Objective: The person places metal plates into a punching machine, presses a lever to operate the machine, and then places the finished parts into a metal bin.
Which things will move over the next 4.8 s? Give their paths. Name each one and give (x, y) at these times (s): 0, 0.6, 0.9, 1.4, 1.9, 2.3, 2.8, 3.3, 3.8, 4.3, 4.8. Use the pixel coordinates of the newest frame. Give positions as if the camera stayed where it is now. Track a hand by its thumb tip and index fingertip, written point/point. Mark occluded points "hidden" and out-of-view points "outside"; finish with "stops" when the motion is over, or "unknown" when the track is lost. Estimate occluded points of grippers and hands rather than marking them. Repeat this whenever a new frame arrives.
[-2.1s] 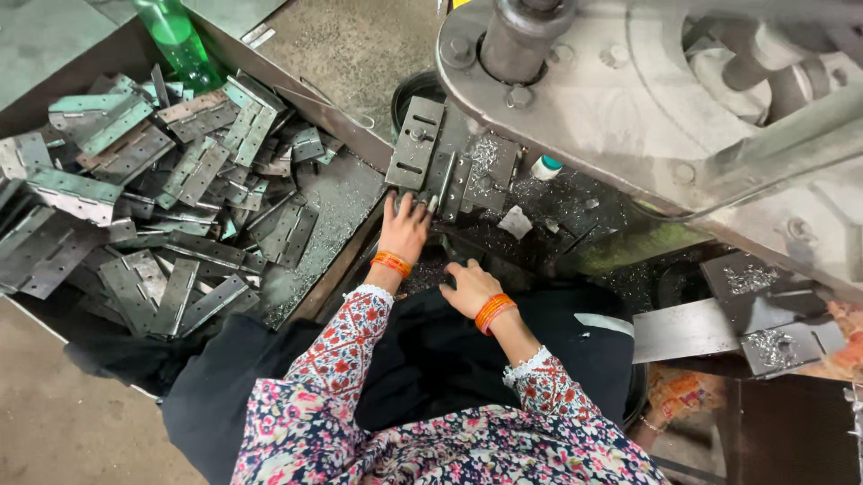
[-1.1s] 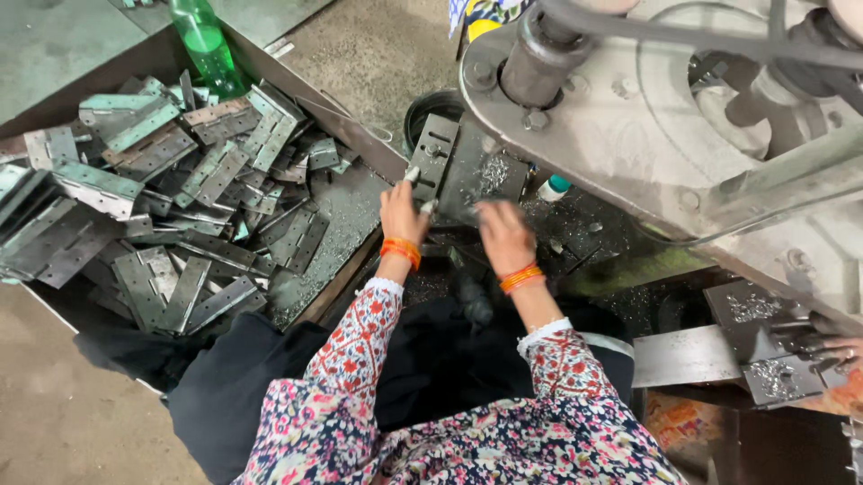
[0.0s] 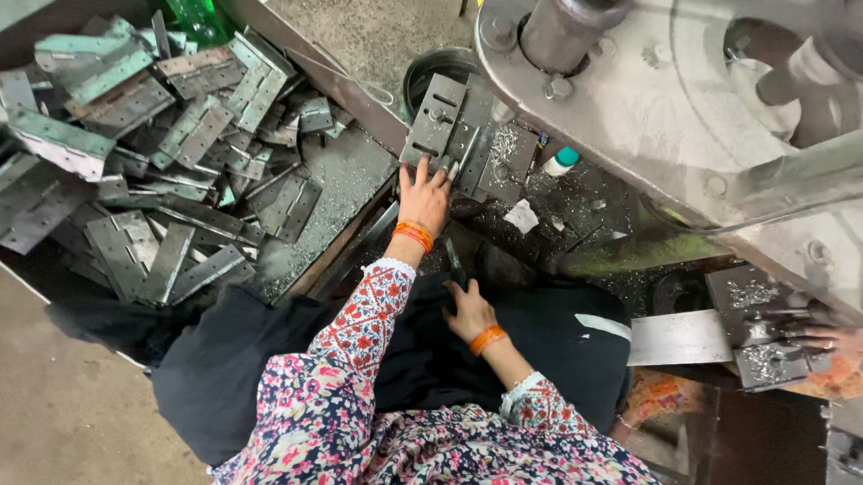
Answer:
bent metal lever with black grip: (452, 256) (451, 249) (452, 242) (451, 241) (448, 246) (448, 264) (453, 252) (443, 260) (430, 240) (432, 239) (438, 234)
steel hinge: (468, 151) (465, 145) (464, 146) (468, 142) (468, 127) (469, 131) (471, 126) (467, 117) stops
steel hinge: (289, 207) (289, 207) (289, 207) (289, 207) (289, 207) (289, 207) (289, 207) (289, 207) (289, 207) (285, 209) (354, 173)
left hand: (444, 195)/(448, 179) (449, 177)/(448, 169) (447, 177)/(450, 165) (450, 175)/(452, 164) (454, 158)/(457, 146) (457, 166)/(463, 157) (459, 159)/(460, 151) (458, 153)/(459, 137) (290, 214)/(264, 198) (279, 223)/(260, 206) (347, 185)/(344, 148)
right hand: (444, 310)/(447, 283) (448, 303)/(451, 274) (452, 297)/(459, 278) (447, 287)/(457, 272) (447, 295)/(453, 273) (441, 316)/(445, 303) (453, 298)/(460, 276) (439, 313)/(441, 297) (440, 282)/(445, 262) stops

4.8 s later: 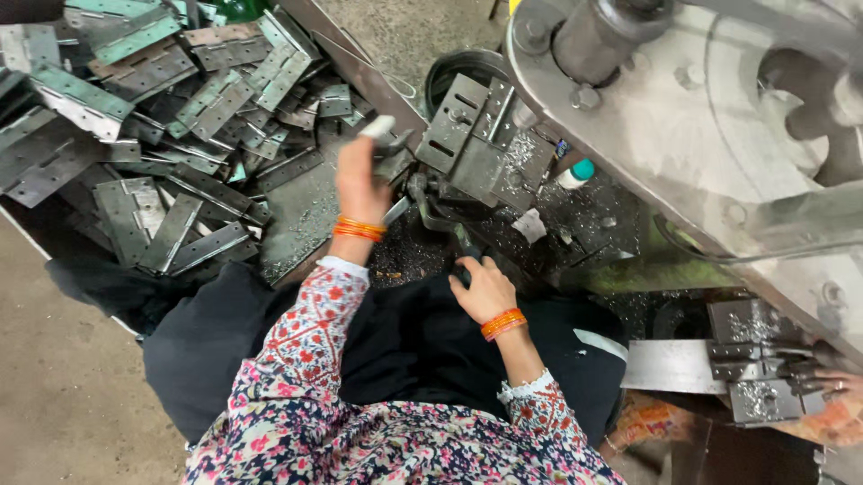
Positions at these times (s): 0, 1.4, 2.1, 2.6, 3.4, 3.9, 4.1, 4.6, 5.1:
bent metal lever with black grip: (458, 232) (460, 232) (463, 240) (460, 253) (458, 248) (452, 261) (455, 250) (451, 263) (456, 238)
steel hinge: (391, 159) (493, 127) (492, 120) (492, 131) (490, 119) (494, 114) (494, 117) (498, 116) (475, 174)
left hand: (374, 172)/(377, 134) (451, 200)/(478, 176) (466, 185)/(468, 169) (471, 170)/(474, 150) (479, 150)/(484, 135) (480, 144)/(484, 130) (479, 146)/(479, 136) (479, 146)/(480, 136) (440, 210)/(446, 196)
right hand: (451, 278)/(459, 263) (451, 273)/(464, 247) (457, 287)/(465, 266) (447, 302)/(451, 285) (449, 299)/(460, 276) (442, 310)/(448, 296) (447, 302)/(455, 283) (438, 315)/(442, 297) (446, 280)/(455, 266)

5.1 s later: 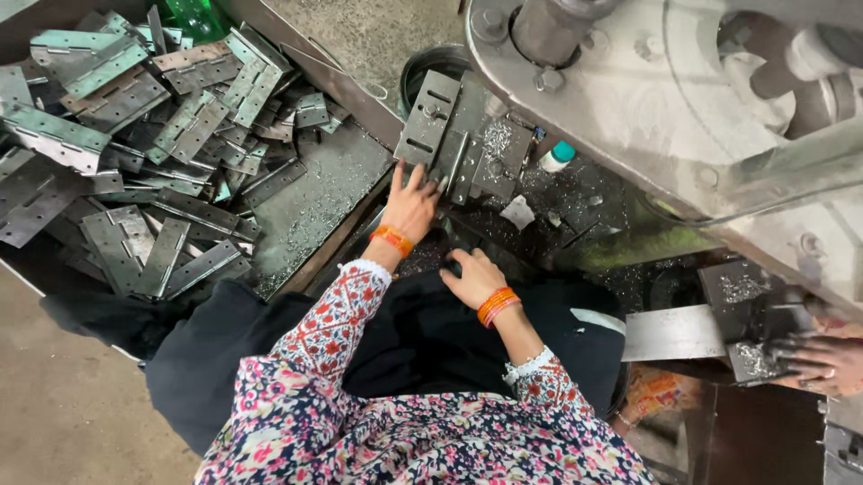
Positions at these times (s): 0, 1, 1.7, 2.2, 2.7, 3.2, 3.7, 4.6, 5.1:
bent metal lever with black grip: (448, 232) (452, 239) (452, 239) (445, 248) (448, 251) (449, 226) (447, 228) (447, 237) (442, 254)
steel hinge: (458, 166) (484, 159) (456, 157) (457, 148) (463, 142) (462, 128) (464, 122) (468, 111) (466, 113)
left hand: (431, 205)/(435, 192) (437, 184)/(439, 164) (447, 198)/(448, 182) (445, 187)/(448, 171) (445, 183)/(448, 165) (447, 163)/(448, 146) (451, 158)/(451, 147) (456, 154)/(456, 140) (454, 162)/(462, 141)
right hand: (442, 274)/(450, 259) (520, 174)/(531, 161) (462, 232)/(462, 207) (441, 296)/(440, 270) (438, 301)/(440, 279) (445, 268)/(453, 247) (443, 275)/(451, 253) (445, 278)/(454, 257) (440, 299)/(444, 273)

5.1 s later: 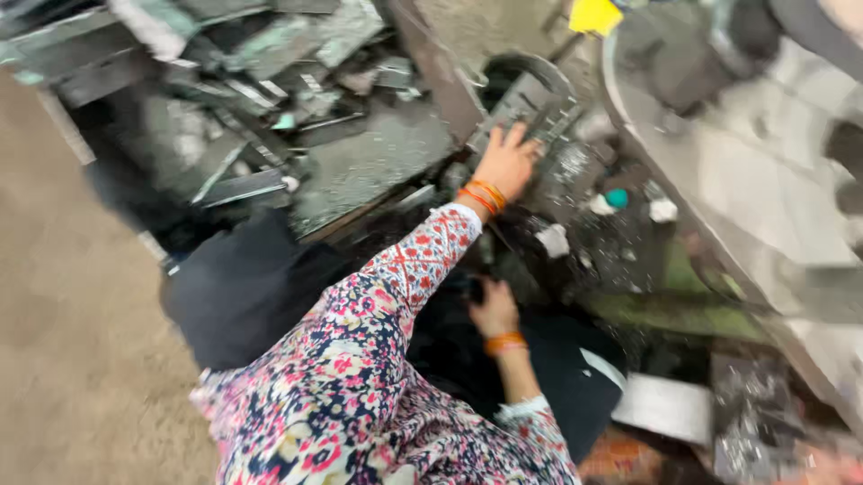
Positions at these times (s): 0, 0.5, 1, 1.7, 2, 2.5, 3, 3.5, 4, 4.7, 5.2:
bent metal lever with black grip: (483, 253) (487, 220) (490, 222) (504, 220) (499, 231) (501, 227) (487, 243) (489, 238) (496, 223) (492, 225) (483, 248)
steel hinge: (205, 168) (205, 168) (205, 168) (510, 146) (529, 160) (543, 145) (548, 130) (545, 127) (546, 133) (550, 117) (559, 110)
left hand: (523, 168)/(536, 150) (333, 167)/(332, 165) (310, 155)/(315, 152) (478, 145)/(458, 119) (495, 213)/(484, 193) (494, 196)/(503, 178) (499, 182)/(509, 168) (507, 171)/(510, 160) (512, 173)/(517, 157) (523, 158)/(525, 146) (529, 152)/(531, 139)
right hand: (468, 296)/(478, 272) (492, 265)/(498, 250) (488, 267)/(494, 252) (490, 260)/(496, 247) (485, 265)/(496, 246) (488, 256)/(494, 246) (462, 296)/(470, 278) (467, 288)/(478, 271) (480, 266)/(493, 254) (481, 270)/(493, 254) (458, 298)/(464, 282)

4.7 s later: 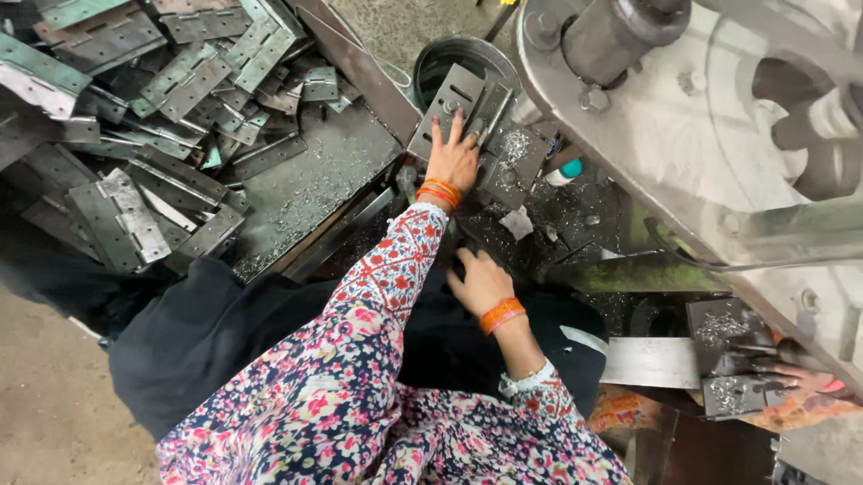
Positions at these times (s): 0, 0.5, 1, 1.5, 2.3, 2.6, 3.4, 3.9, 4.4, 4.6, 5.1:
bent metal lever with black grip: (453, 234) (449, 256) (452, 239) (461, 228) (461, 228) (461, 228) (445, 242) stops
steel hinge: (492, 117) (500, 110) (469, 171) (454, 179) (461, 177) (480, 160) (472, 144) (482, 130) (485, 126) (487, 125) (486, 115)
left hand: (475, 156)/(474, 143) (480, 149)/(479, 135) (434, 214)/(441, 193) (438, 191)/(434, 174) (431, 174)/(428, 146) (451, 212)/(460, 186) (453, 181)/(454, 163) (456, 179)/(460, 157) (465, 175)/(467, 154) (467, 169)/(470, 148) (469, 159)/(469, 142)
right hand: (451, 278)/(460, 258) (433, 307)/(436, 290) (438, 280)/(447, 263) (461, 247)/(475, 220) (481, 212)/(478, 195) (470, 209)/(468, 187) (439, 278)/(449, 246) (434, 300)/(439, 275) (438, 298)/(449, 275) (435, 304)/(444, 281) (444, 291)/(454, 265)

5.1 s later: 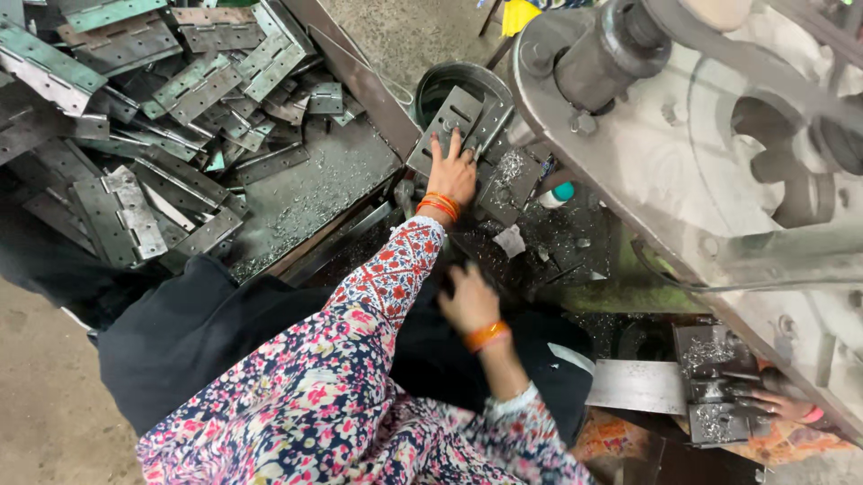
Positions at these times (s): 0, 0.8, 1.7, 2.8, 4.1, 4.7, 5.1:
bent metal lever with black grip: (446, 253) (443, 227) (453, 224) (453, 216) (447, 254) (445, 248) (444, 231)
steel hinge: (208, 234) (208, 234) (332, 167) (392, 133) (490, 119) stops
left hand: (472, 169)/(472, 153) (291, 167)/(286, 164) (303, 182)/(304, 157) (366, 145)/(348, 112) (454, 188)/(455, 178) (461, 170)/(463, 160) (468, 160)/(468, 155)
right hand: (442, 295)/(453, 271) (450, 266)/(452, 249) (454, 268)/(455, 252) (447, 267)/(451, 251) (429, 302)/(436, 282) (426, 301)/(432, 280) (439, 276)/(450, 254)

